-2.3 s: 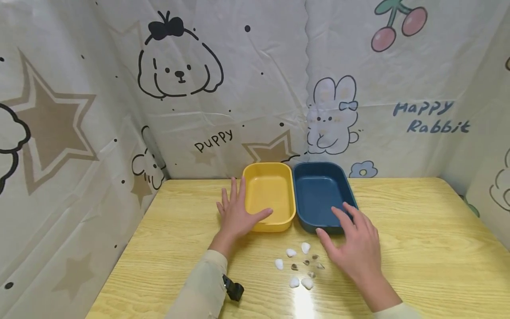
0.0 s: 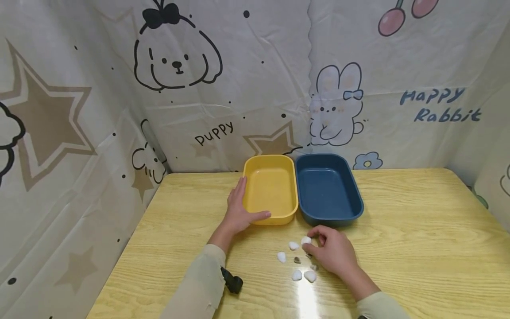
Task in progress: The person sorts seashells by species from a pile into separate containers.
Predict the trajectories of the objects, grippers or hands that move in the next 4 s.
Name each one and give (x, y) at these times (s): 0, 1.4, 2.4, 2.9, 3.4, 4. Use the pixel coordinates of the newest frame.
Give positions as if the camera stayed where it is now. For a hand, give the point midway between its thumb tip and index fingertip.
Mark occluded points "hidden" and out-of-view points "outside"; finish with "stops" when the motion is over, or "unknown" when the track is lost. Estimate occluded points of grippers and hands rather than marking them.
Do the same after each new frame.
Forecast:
white seashell: (306, 241) (306, 241) (289, 226) (283, 211) (282, 192) (281, 178)
right hand: (304, 238) (305, 239) (291, 225) (284, 212) (282, 192) (282, 178)

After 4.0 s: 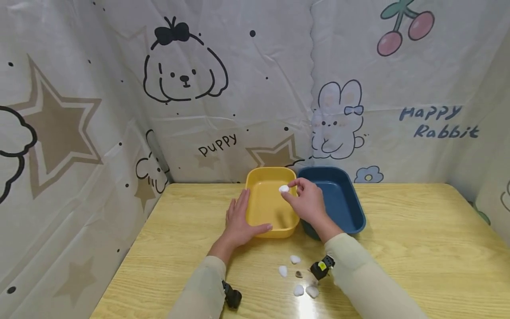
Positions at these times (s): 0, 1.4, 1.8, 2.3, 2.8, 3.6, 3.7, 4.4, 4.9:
right hand: (284, 189) (284, 190) (284, 190) (286, 187) (289, 189) (293, 202) (294, 204) (295, 225) (293, 236)

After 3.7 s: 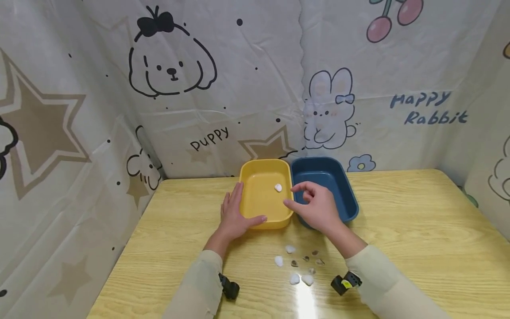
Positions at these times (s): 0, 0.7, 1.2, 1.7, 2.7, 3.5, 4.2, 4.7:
right hand: (287, 196) (288, 217) (287, 227) (287, 237) (289, 245) stops

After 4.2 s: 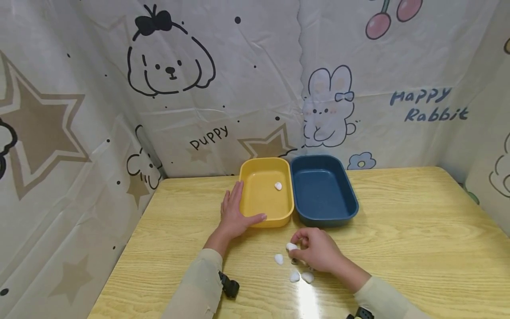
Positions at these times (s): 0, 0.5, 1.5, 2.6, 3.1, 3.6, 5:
white seashell: (292, 246) (291, 244) (279, 227) (275, 199) (274, 190) (276, 185) (269, 176)
right hand: (290, 246) (289, 243) (280, 227) (275, 200) (276, 191) (278, 185) (272, 179)

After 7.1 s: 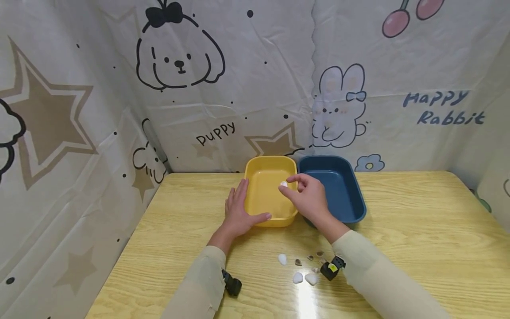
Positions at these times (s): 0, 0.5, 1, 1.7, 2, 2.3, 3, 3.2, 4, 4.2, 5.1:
right hand: (282, 184) (283, 192) (280, 209) (279, 233) (280, 240) (281, 245) (281, 251) (282, 253) stops

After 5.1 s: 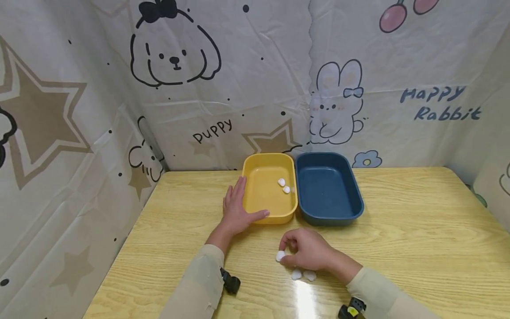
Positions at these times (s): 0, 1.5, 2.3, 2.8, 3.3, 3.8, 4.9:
white seashell: (280, 256) (273, 220) (275, 185) (275, 172) (274, 168) (270, 167) (263, 184)
right hand: (280, 253) (274, 220) (276, 186) (276, 174) (276, 169) (271, 169) (272, 171)

